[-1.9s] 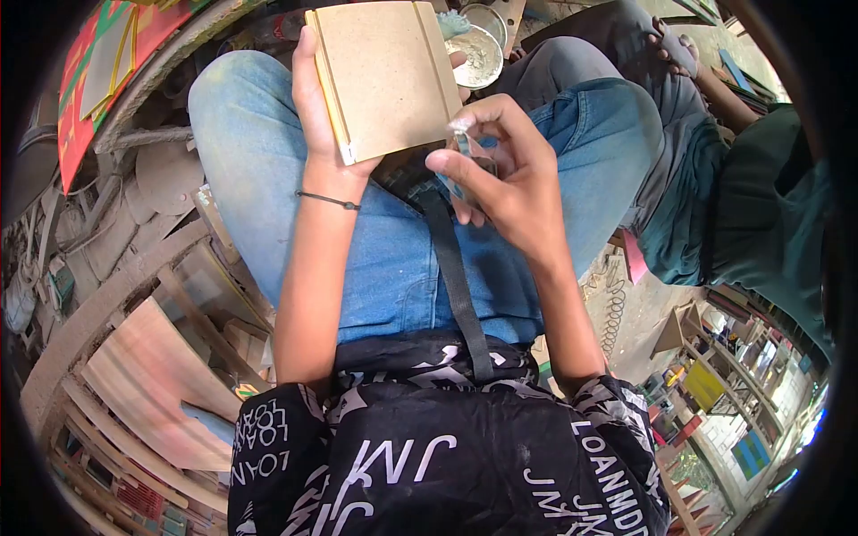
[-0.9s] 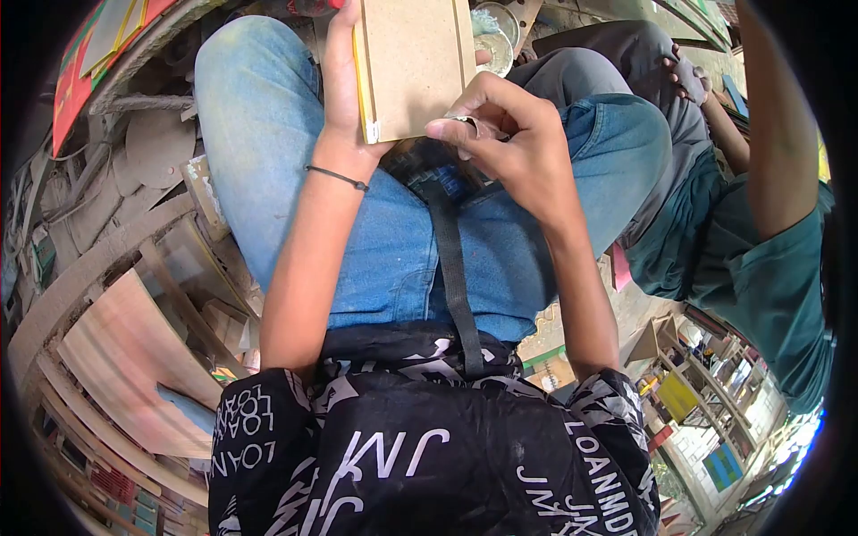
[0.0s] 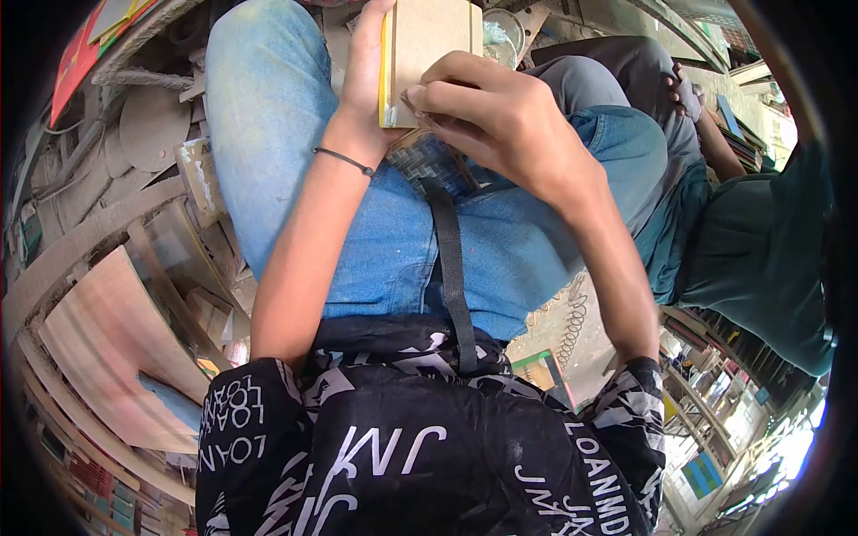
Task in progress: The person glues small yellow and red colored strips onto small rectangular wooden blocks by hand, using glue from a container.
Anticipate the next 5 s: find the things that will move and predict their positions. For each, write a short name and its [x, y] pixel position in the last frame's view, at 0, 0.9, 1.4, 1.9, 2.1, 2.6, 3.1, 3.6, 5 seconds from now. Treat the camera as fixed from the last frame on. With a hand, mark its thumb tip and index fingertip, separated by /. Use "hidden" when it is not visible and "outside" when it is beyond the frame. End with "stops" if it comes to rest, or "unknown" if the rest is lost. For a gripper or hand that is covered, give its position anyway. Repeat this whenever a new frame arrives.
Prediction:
wooden board with yellow edge strip: [430, 54] [435, 61] [437, 64] [436, 64] [436, 67] [433, 76] stops
folded brown sandpaper: [421, 107] [422, 124] [432, 127] [432, 126] [434, 115] [431, 112] [431, 112] [436, 101] [466, 160]
left hand: outside outside/[475, 13] outside/[480, 16] outside/[477, 17] outside/[472, 17] [424, 0]/[466, 22] [433, 10]/[470, 31] [430, 9]/[479, 34] [430, 9]/[469, 27]
right hand: [437, 125]/[423, 99] [428, 127]/[415, 109] [431, 134]/[419, 116] [435, 141]/[419, 122] [430, 126]/[417, 107] [432, 124]/[409, 107] [431, 128]/[408, 112] [425, 121]/[412, 101] [424, 104]/[436, 98]

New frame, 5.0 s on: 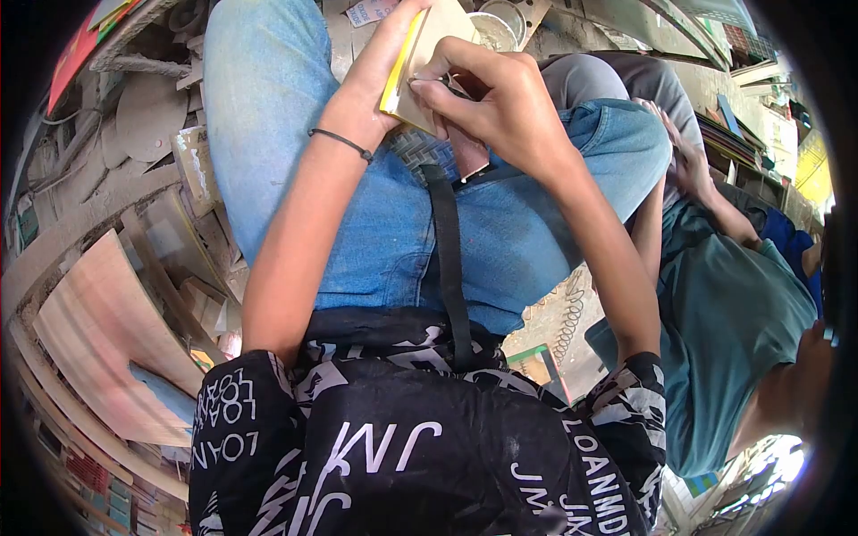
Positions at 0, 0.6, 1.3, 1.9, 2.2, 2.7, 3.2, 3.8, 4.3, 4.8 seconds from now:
wooden board with yellow edge strip: [429, 62] [428, 62] [421, 63] [419, 63] [415, 58] [423, 45] stops
folded brown sandpaper: [463, 141] [460, 134] [459, 129] [461, 139] [462, 155] [458, 123] [455, 176] [454, 184] stops
small crusted pale blue glue bottle: hidden hidden hidden hidden [461, 48] [493, 29] hidden hidden hidden hidden
left hand: outside/[468, 12] outside/[461, 21] [415, 3]/[440, 24] [412, 3]/[442, 27] outside/[443, 16] outside outside outside outside outside
right hand: [421, 85]/[433, 79] [415, 96]/[419, 86] [408, 90]/[412, 88] [406, 116]/[408, 114] [414, 139]/[417, 142] [414, 117]/[419, 94] [423, 124]/[418, 89] [419, 140]/[411, 130] [434, 130]/[428, 127] [437, 118]/[419, 118]

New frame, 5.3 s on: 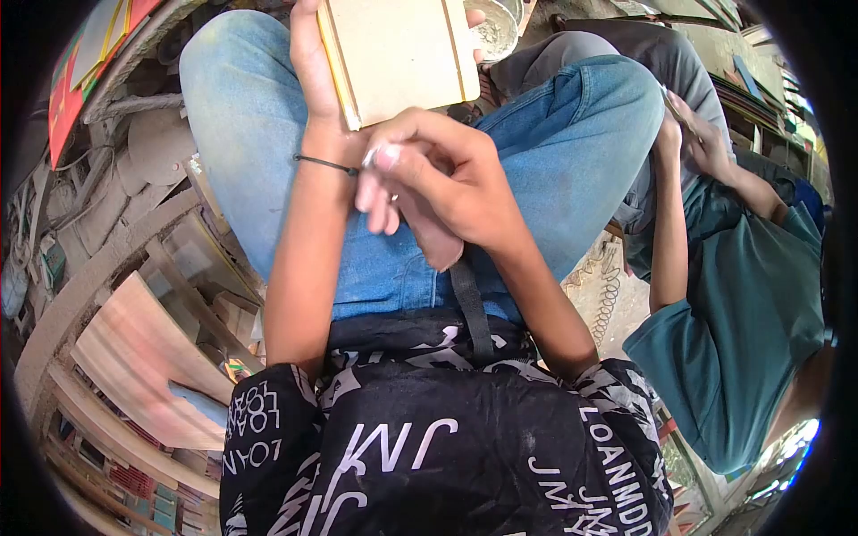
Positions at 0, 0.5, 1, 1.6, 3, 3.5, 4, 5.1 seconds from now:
wooden board with yellow edge strip: [397, 51] [397, 50] [397, 48] [392, 47] hidden [387, 48] [386, 46] [379, 36]
folded brown sandpaper: [429, 224] [430, 201] [427, 213] [410, 228] [421, 227] [414, 200] stops
right hand: [381, 150]/[367, 159] [377, 158]/[368, 139] [377, 128]/[378, 119] [378, 141]/[367, 115] [377, 166]/[366, 99] [374, 169]/[356, 111] [378, 173]/[360, 111] [380, 177]/[365, 102]

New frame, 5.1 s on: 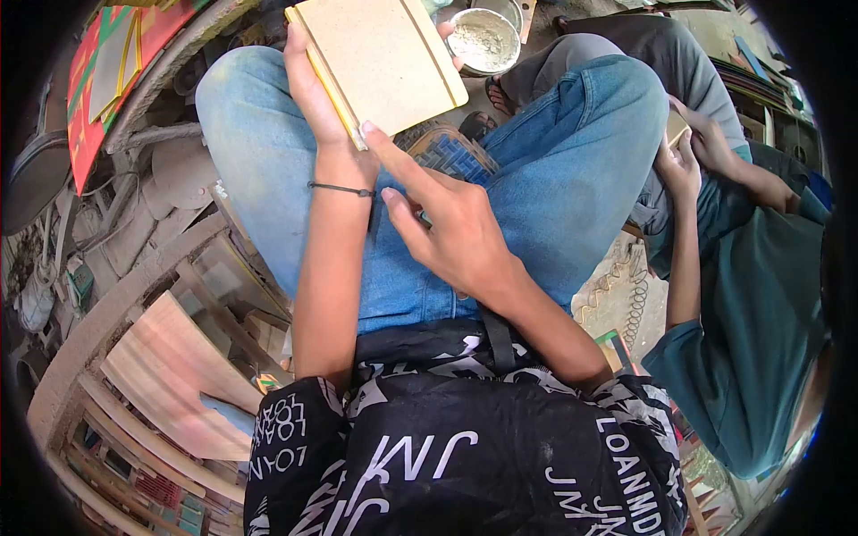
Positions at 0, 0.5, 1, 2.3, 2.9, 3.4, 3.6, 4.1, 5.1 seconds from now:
wooden board with yellow edge strip: [377, 64] [367, 62] [354, 66] [374, 82] [377, 80] [384, 75] [384, 77] [385, 74] [375, 66]
folded brown sandpaper: [425, 218] [419, 213] [437, 229] [494, 217] [502, 228] [468, 245] [465, 247] [497, 245] [451, 236]
small crusted pale blue glue bottle: [433, 4] [414, 10] [385, 24] [390, 52] [392, 50] hidden hidden hidden hidden
left hand: [296, 18]/outside [299, 19]/outside [292, 27]/outside [330, 31]/[378, 41] [331, 28]/[384, 43] [315, 11]/outside [307, 16]/outside [292, 26]/outside [299, 26]/outside
right hand: [393, 197]/[370, 129] [392, 194]/[366, 126] [396, 189]/[384, 114] [435, 145]/[371, 125] [422, 167]/[384, 153] [406, 141]/[410, 150] [415, 135]/[418, 158] [453, 134]/[449, 164] [404, 158]/[391, 126]

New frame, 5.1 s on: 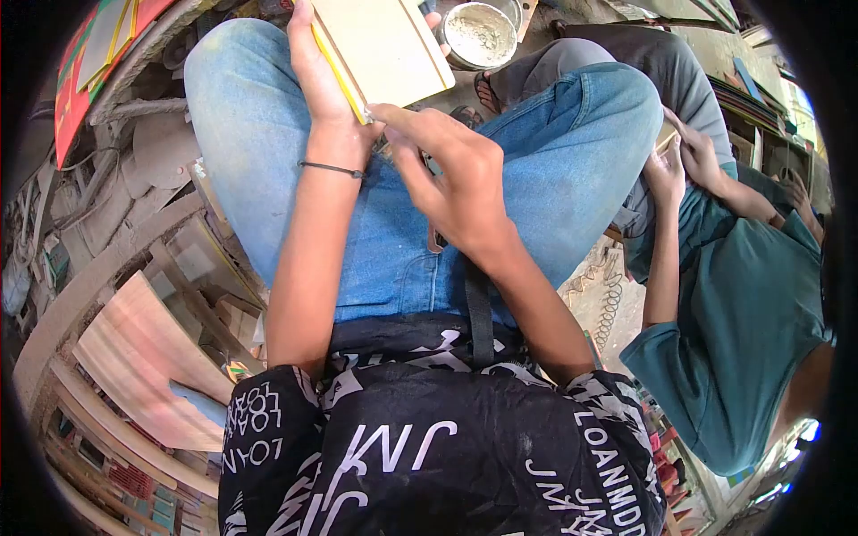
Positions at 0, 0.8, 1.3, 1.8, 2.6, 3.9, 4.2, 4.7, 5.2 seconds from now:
wooden board with yellow edge strip: [375, 46] [366, 44] [363, 43] [372, 39] [364, 1] hidden hidden hidden hidden
folded brown sandpaper: [437, 225] [453, 241] [451, 250] [519, 185] [566, 153] [499, 100] [481, 102] [469, 112] [432, 121]
small crusted pale blue glue bottle: hidden hidden hidden outside hidden outside [434, 24] [438, 35] [411, 44]
left hand: outside [286, 7]/outside [288, 6]/outside outside outside outside [412, 7]/outside [420, 23]/[439, 12] [385, 34]/[398, 26]
right hand: [395, 142]/[385, 108] [391, 151]/[379, 114] [383, 163]/[376, 111] [516, 75]/[517, 70] [568, 47]/[562, 60] [483, 10]/[480, 9] [468, 7]/[466, 18] [446, 20]/[439, 32] [412, 23]/[405, 31]

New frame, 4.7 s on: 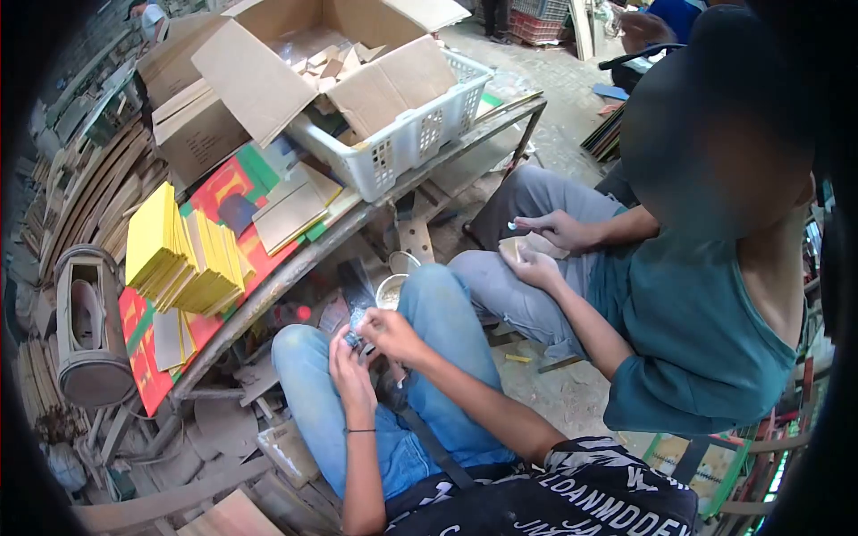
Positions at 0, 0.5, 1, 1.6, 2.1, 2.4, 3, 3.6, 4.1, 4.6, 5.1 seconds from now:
folded brown sandpaper: [394, 367] [387, 378] [386, 390] [386, 382] [387, 384] hidden hidden hidden hidden hidden hidden
left hand: [343, 338]/[351, 323] [336, 344]/[344, 331] [338, 340]/[350, 330] [328, 345]/[342, 335] [341, 346]/[358, 339] [353, 351]/[369, 346] [370, 357]/[370, 352] [372, 358]/[376, 353] [379, 353]/[380, 350] stops

